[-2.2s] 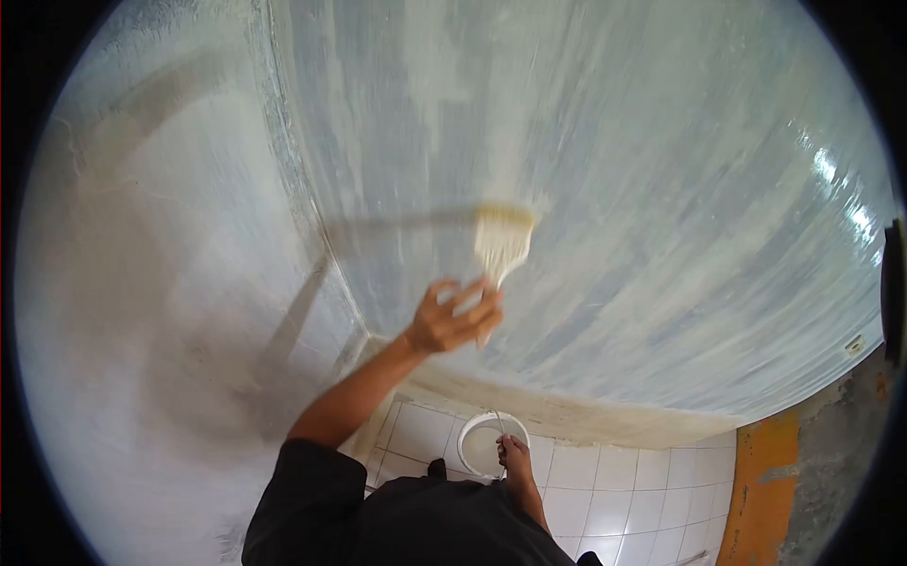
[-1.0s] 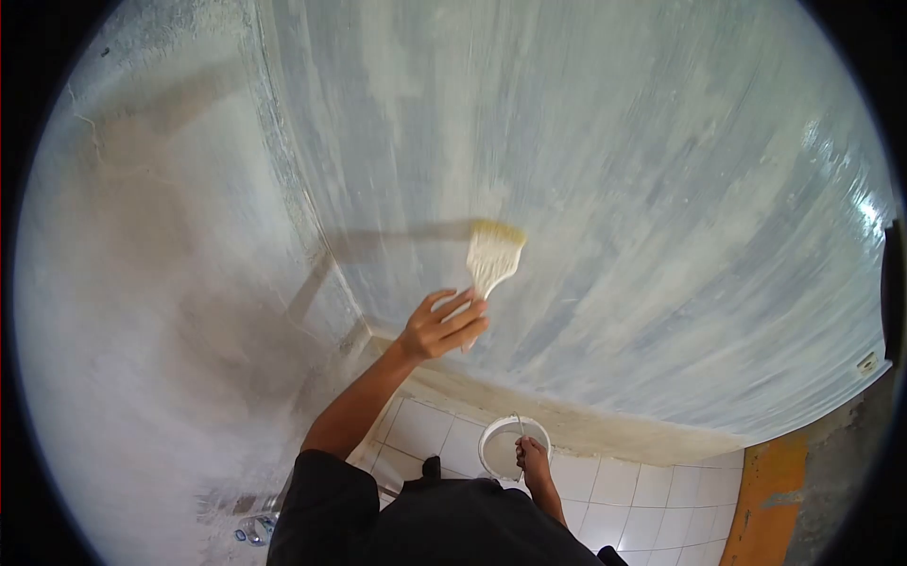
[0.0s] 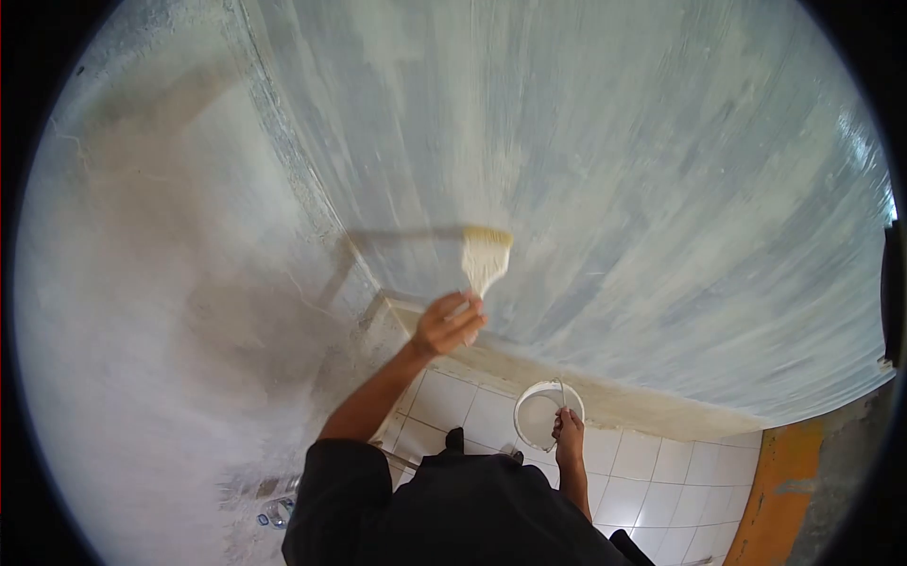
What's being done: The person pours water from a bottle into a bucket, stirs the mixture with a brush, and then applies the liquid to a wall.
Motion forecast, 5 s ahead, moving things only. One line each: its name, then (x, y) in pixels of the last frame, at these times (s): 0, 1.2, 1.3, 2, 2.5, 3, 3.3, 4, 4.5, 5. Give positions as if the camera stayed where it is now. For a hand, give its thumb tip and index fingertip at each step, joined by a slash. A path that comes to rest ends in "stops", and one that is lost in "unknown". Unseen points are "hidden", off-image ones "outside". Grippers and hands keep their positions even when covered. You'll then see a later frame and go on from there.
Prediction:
white paintbrush with yellow bristles: (483, 269) (540, 387) (542, 388) (543, 387) (529, 384) (504, 416) (478, 353) (461, 343) (473, 277) (466, 295)
left hand: (478, 323)/(481, 319) (541, 386)/(541, 380) (542, 388)/(543, 381) (541, 388)/(543, 379) (520, 378)/(519, 370) (473, 426)/(471, 436) (456, 379)/(458, 386) (458, 354)/(459, 361) (463, 299)/(473, 313) (457, 321)/(464, 326)
right hand: (566, 407)/(558, 415) (564, 395)/(550, 399) (565, 393)/(550, 398) (596, 385)/(554, 394) (568, 394)/(556, 396) stops

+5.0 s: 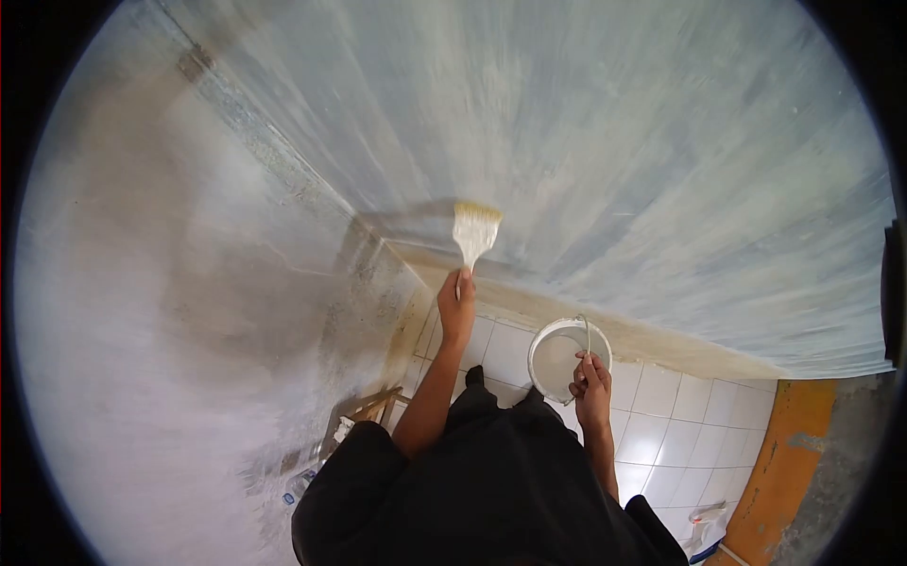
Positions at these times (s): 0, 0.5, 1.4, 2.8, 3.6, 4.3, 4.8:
white paintbrush with yellow bristles: (473, 241) (472, 282) (501, 225) (463, 78) (463, 287) (490, 274) (489, 247)
white bucket with wire handle: (570, 361) (572, 358) (569, 361) (571, 365) (563, 363) (551, 361) (563, 361)
left hand: (466, 273)/(474, 276) (471, 294)/(477, 303) (492, 265)/(505, 269) (422, 178)/(470, 184) (460, 300)/(466, 306) (482, 299)/(487, 302) (473, 282)/(484, 291)

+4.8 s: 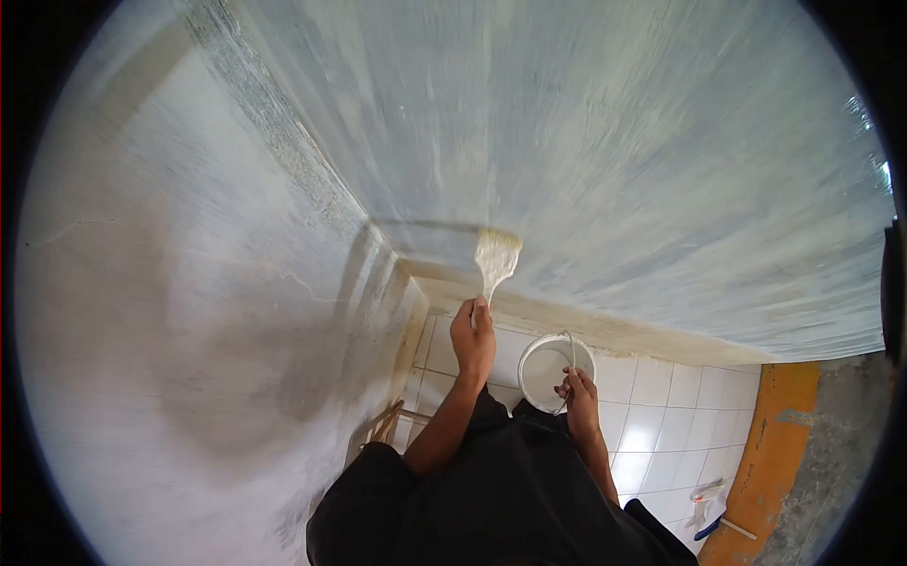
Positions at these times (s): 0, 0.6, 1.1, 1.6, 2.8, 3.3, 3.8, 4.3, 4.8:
white paintbrush with yellow bristles: (495, 266) (482, 288) (498, 285) (492, 273) (517, 346) (538, 340) (535, 347) (549, 353) (550, 354)
left hand: (478, 299)/(487, 307) (473, 315)/(477, 320) (496, 302)/(498, 312) (483, 298)/(489, 305) (509, 340)/(502, 338) (535, 331)/(527, 333) (528, 336)/(520, 340) (555, 356)/(544, 355) (551, 357)/(544, 353)

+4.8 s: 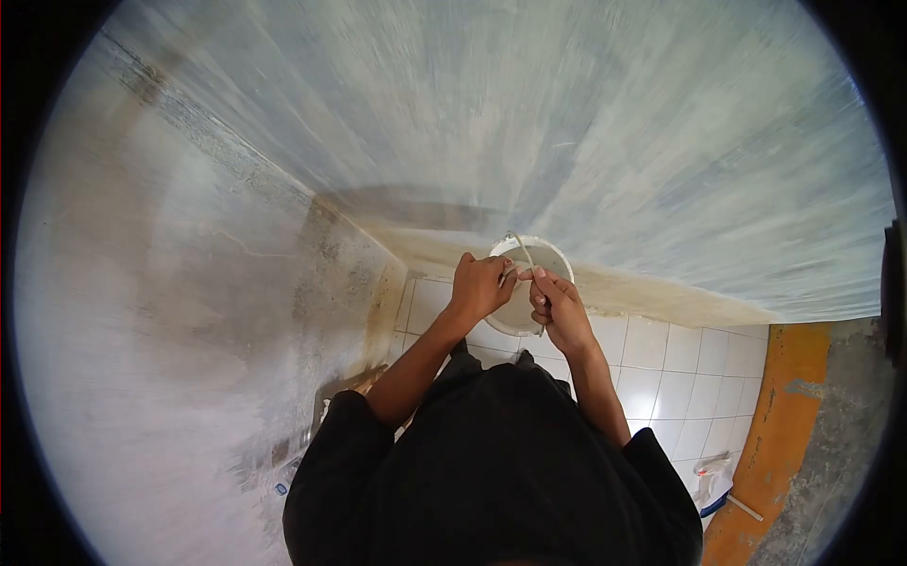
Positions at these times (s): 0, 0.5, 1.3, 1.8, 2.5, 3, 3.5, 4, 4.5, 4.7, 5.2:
white paintbrush with yellow bristles: (510, 273) (507, 271) (503, 259) (486, 301) (423, 149) (442, 236) (444, 226) (398, 111) (442, 195) (447, 241) (431, 194)
white bucket with wire handle: (527, 286) (524, 287) (522, 284) (531, 293) (537, 298) (543, 306) (541, 311) (539, 308) (544, 316) stops
left hand: (512, 275)/(504, 273) (509, 272)/(499, 273) (498, 267)/(495, 259) (462, 316)/(462, 327) (412, 191)/(423, 201) (439, 253)/(444, 260) (439, 237)/(446, 251) (379, 151)/(405, 165) (437, 222)/(441, 226) (441, 259)/(445, 264) (421, 223)/(432, 234)
right hand: (542, 270)/(522, 279) (542, 269)/(523, 278) (548, 271)/(533, 274) (548, 276)/(533, 280) (559, 284)/(546, 286) (567, 296)/(556, 299) (564, 300)/(552, 304) (560, 296)/(549, 300) (566, 304)/(556, 307) stops

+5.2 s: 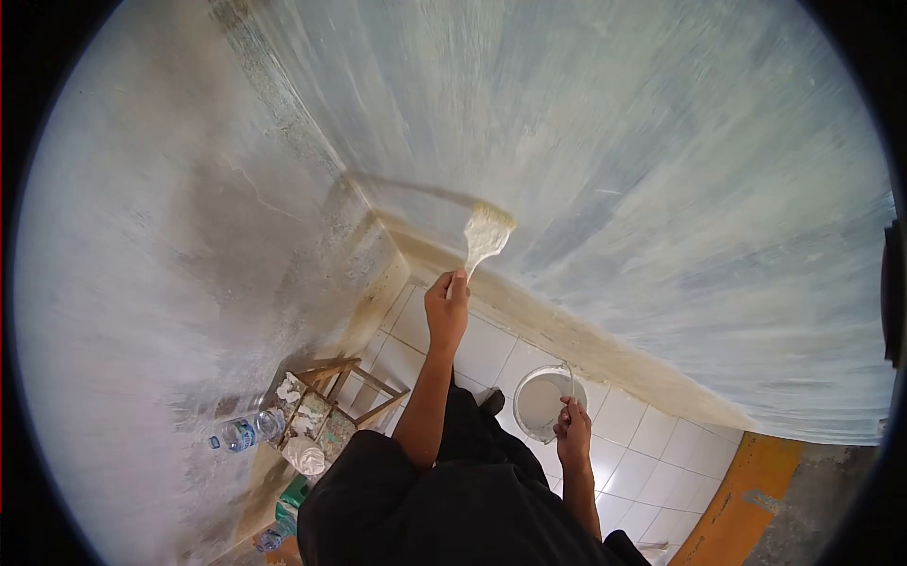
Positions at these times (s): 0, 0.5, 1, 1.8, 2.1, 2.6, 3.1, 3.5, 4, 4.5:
white paintbrush with yellow bristles: (483, 241) (471, 275) (474, 232) (450, 281) (463, 252) (471, 257) (500, 259) (529, 218) (481, 289) (551, 224)
white bucket with wire handle: (550, 403) (548, 406) (547, 407) (547, 410) (544, 402) (520, 376) (533, 387) (551, 380) (554, 385) (556, 390)
left hand: (462, 271)/(469, 285) (459, 292)/(460, 297) (450, 253)/(457, 271) (447, 287)/(451, 298) (455, 271)/(459, 281) (457, 278)/(460, 282) (495, 280)/(496, 291) (505, 261)/(513, 266) (476, 301)/(476, 310) (534, 258)/(535, 272)
right hand: (575, 400)/(562, 400) (572, 402)/(560, 403) (569, 404)/(557, 405) (570, 409)/(558, 410) (573, 404)/(560, 404) (553, 384)/(540, 383) (561, 391)/(550, 390) (575, 384)/(565, 383) unknown

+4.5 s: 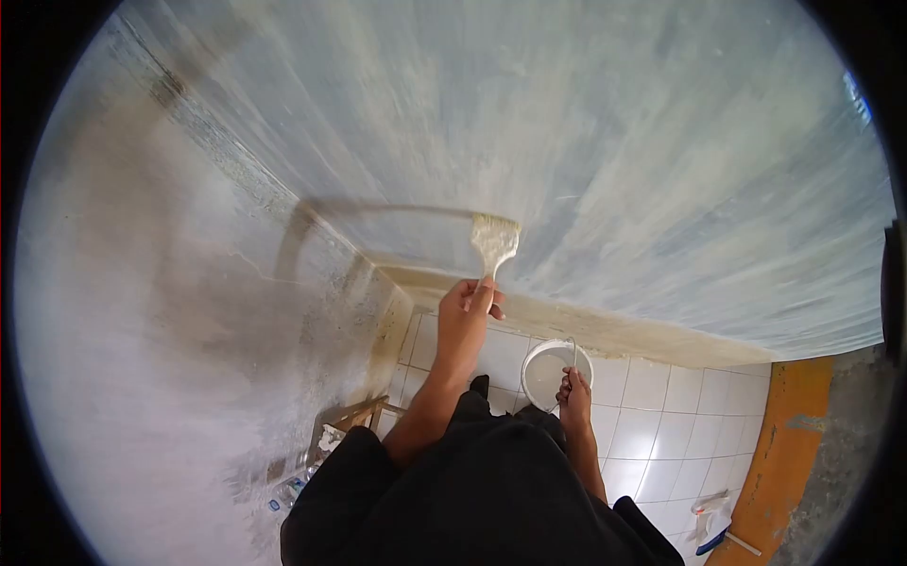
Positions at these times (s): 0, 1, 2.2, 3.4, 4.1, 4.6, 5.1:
white paintbrush with yellow bristles: (493, 249) (465, 293) (485, 142) (342, 102) (448, 277) (392, 211) (377, 229)
white bucket with wire handle: (557, 376) (560, 368) (556, 373) (562, 377) (562, 379) (527, 379) (476, 367)
left hand: (486, 281)/(493, 290) (462, 307)/(466, 317) (474, 213)/(494, 222) (317, 180)/(357, 180) (444, 305)/(458, 308) (369, 266)/(397, 276) (364, 268)/(379, 269)
right hand: (574, 369)/(563, 371) (574, 364)/(566, 367) (566, 365)/(558, 369) (571, 364)/(563, 369) (571, 364)/(564, 369) (540, 368)/(532, 372) (490, 357)/(484, 362)

